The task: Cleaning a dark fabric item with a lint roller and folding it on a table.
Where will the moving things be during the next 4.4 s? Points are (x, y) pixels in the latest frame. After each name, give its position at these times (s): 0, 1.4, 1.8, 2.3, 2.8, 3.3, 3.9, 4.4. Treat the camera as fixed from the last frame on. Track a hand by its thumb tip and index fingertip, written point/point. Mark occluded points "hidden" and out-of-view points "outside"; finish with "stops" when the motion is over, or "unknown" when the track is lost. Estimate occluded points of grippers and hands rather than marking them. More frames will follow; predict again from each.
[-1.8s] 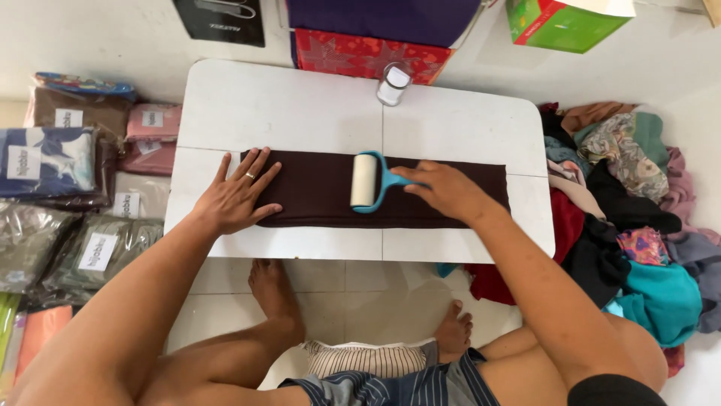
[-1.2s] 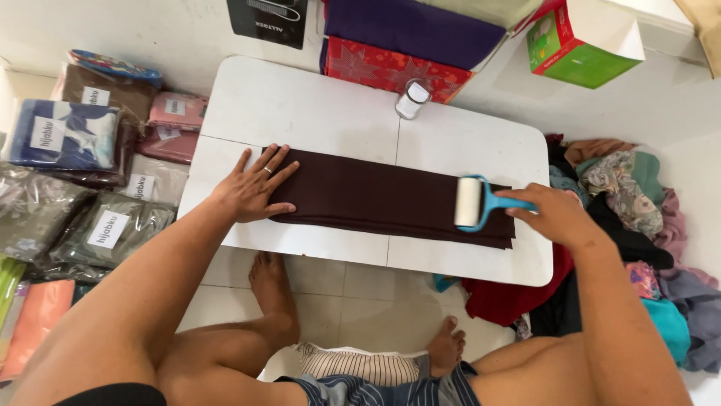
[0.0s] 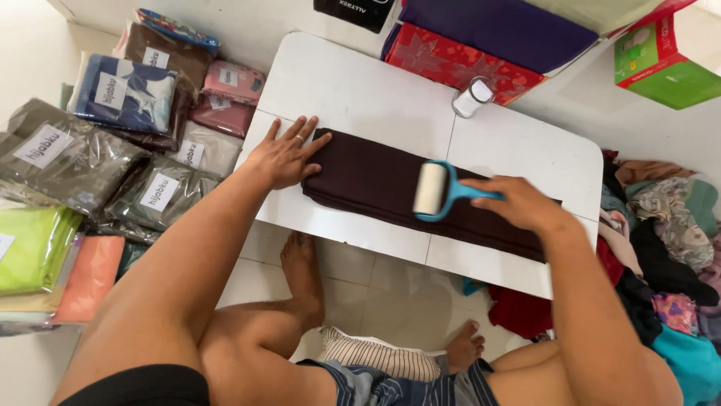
blue-handled lint roller: (448, 191) (470, 214) (582, 257) (561, 207) (573, 244) outside outside outside
left hand: (317, 166)/(325, 135) (336, 191)/(355, 158) (339, 189)/(346, 154) (373, 205)/(388, 166) (374, 207)/(389, 166) (364, 200)/(379, 159) (375, 188)/(384, 149) (444, 175)/(444, 139)
right hand: (477, 205)/(464, 183) (490, 228)/(478, 206) (601, 272)/(593, 255) (562, 225)/(569, 213) (594, 256)/(587, 247) outside (563, 203)/(578, 221) (538, 208)/(541, 215)

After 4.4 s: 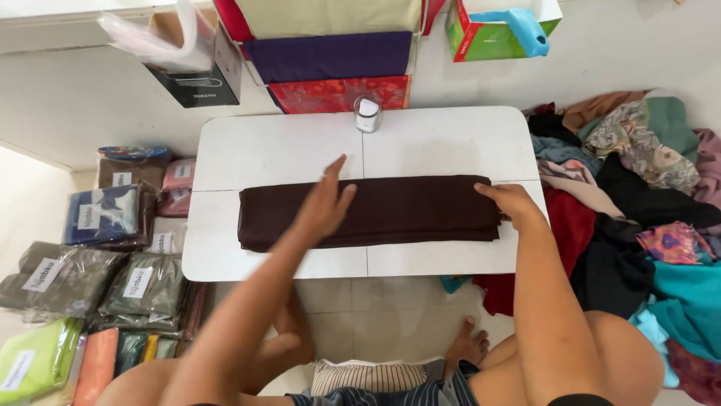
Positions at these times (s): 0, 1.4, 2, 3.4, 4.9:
left hand: (350, 191)/(341, 160) (400, 229)/(401, 214) (319, 241)/(322, 223) (242, 241)/(243, 237) (311, 235)/(290, 199)
right hand: (479, 186)/(492, 190) (481, 204)/(503, 187) (486, 230)/(483, 225) (503, 243)/(500, 239) (477, 187)/(484, 184)

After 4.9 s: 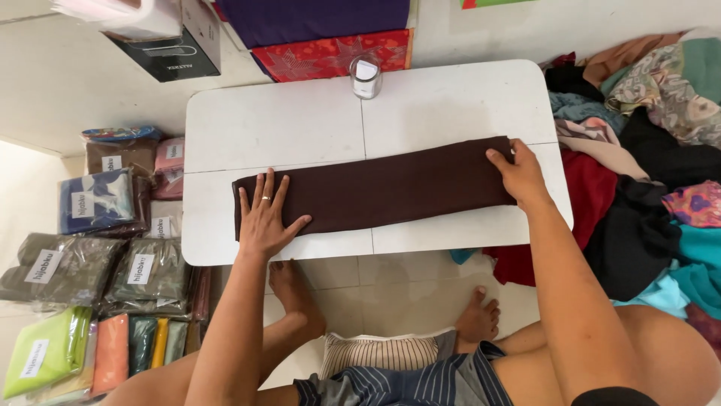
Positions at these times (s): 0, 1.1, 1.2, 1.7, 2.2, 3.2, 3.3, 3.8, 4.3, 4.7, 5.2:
blue-handled lint roller: outside outside outside outside outside outside outside outside (441, 143) (450, 175) (445, 174)
dark brown fabric: (376, 189) (432, 188) (454, 189) (391, 205) (387, 197) (391, 201) stops
left hand: (311, 215)/(286, 177) (444, 183)/(413, 147) (445, 184)/(420, 155) (348, 181)/(342, 179) (330, 182)/(316, 153) (380, 218)/(363, 172) (379, 219)/(363, 173) (351, 217)/(354, 177) (351, 218)/(347, 186) (353, 235)/(347, 185) (352, 232)/(344, 183)
right hand: (490, 152)/(498, 148) (559, 131)/(566, 139) (582, 120)/(582, 123) (382, 163)/(388, 154) (412, 174)/(417, 162) (397, 198)/(412, 155) (398, 203)/(413, 159) outside (478, 156)/(482, 134) (476, 191)/(480, 174) (471, 187)/(475, 171)

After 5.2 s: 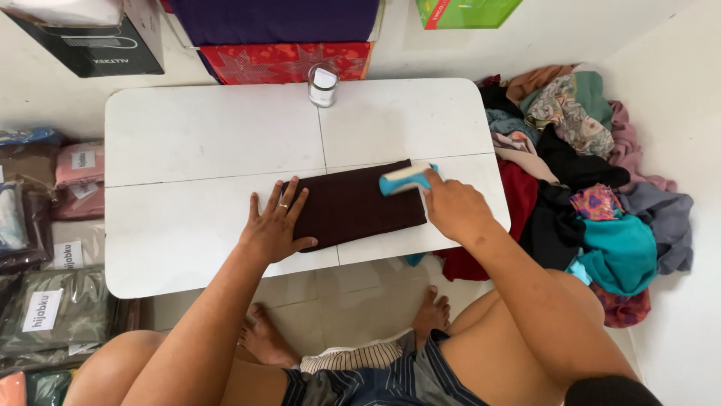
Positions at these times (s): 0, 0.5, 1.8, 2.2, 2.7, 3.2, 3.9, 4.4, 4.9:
blue-handled lint roller: (410, 179) (397, 189) (292, 219) (297, 216) (331, 222) (325, 226) (393, 186) (298, 212) (306, 207)
left hand: (314, 241)/(303, 191) (309, 242)/(298, 191) (259, 214)/(264, 194) (258, 202)/(267, 176) (275, 206)/(276, 176) (295, 238)/(291, 207) (262, 210)/(270, 193) (248, 212)/(254, 200) (261, 218)/(259, 209)
right hand: (430, 191)/(431, 177) (417, 202)/(420, 188) (328, 216)/(304, 209) (334, 217)/(311, 206) (365, 224)/(346, 214) (358, 229)/(338, 216) (424, 185)/(405, 175) (332, 211)/(307, 201) (339, 206)/(318, 194)

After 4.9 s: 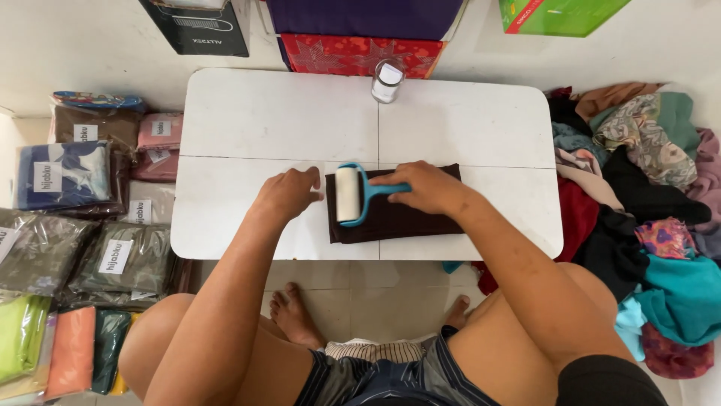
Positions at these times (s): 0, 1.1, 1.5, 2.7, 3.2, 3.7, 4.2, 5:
blue-handled lint roller: (363, 193) (391, 185) (362, 187) (483, 206) (350, 222) (411, 188) (354, 190) (464, 221)
left hand: (314, 199)/(313, 190) (314, 190)/(327, 184) (336, 197)/(333, 183) (337, 224)/(343, 180) (325, 198)/(329, 170) (318, 193)/(322, 166) (322, 187)/(331, 161) (347, 216)/(344, 201)
right hand: (392, 197)/(372, 183) (417, 190)/(397, 176) (390, 192)/(369, 177) (517, 216)/(496, 199) (376, 229)/(358, 215) (437, 192)/(422, 179) (382, 196)/(364, 181) (484, 231)/(482, 214)

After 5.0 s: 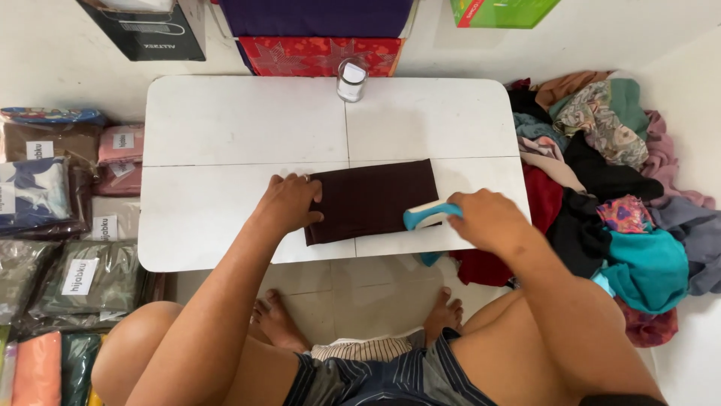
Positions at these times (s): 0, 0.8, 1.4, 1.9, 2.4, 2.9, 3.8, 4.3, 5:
blue-handled lint roller: (433, 214) (431, 206) (328, 216) (452, 203) (393, 181) (342, 189) outside outside outside
left hand: (317, 217)/(313, 202) (305, 211)/(303, 196) (300, 207)/(301, 189) (309, 230)/(307, 193) (296, 201)/(291, 188) (293, 197)/(297, 179) (331, 205)/(335, 165) (328, 212)/(337, 187) (320, 206)/(332, 179)
right hand: (452, 223)/(449, 206) (458, 210)/(441, 199) (357, 222)/(337, 207) (486, 208)/(466, 196) (419, 181)/(401, 172) (372, 190)/(349, 179) (597, 45)/outside (549, 11)/outside (426, 209)/(415, 190)

